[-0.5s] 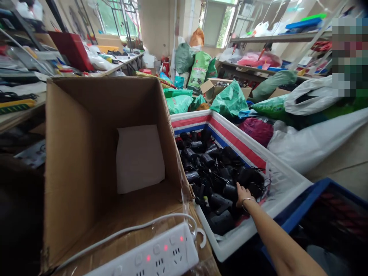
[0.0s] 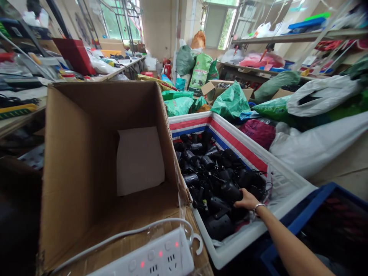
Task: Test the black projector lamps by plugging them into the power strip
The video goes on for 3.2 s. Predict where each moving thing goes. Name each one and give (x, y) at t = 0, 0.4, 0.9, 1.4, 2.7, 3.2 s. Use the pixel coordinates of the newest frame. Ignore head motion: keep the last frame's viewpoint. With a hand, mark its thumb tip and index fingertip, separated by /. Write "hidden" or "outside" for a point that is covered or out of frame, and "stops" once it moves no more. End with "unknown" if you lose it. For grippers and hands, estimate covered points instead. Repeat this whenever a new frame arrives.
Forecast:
black projector lamp: (232, 193) (241, 188) outside (164, 271) outside outside
right hand: (235, 192)/(238, 191) (244, 202)/(242, 179) (217, 252)/(210, 218) outside/(171, 239) (193, 242)/(189, 238) (176, 263)/(177, 265)

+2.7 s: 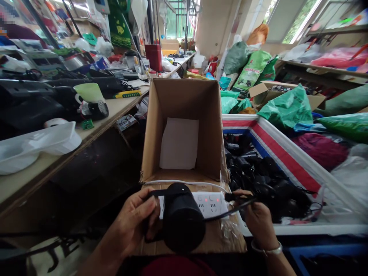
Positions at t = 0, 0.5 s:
black projector lamp: (183, 218) (178, 208)
left hand: (156, 197)/(158, 207) (150, 187)/(150, 203)
right hand: (237, 197)/(231, 197) (223, 203)/(222, 207)

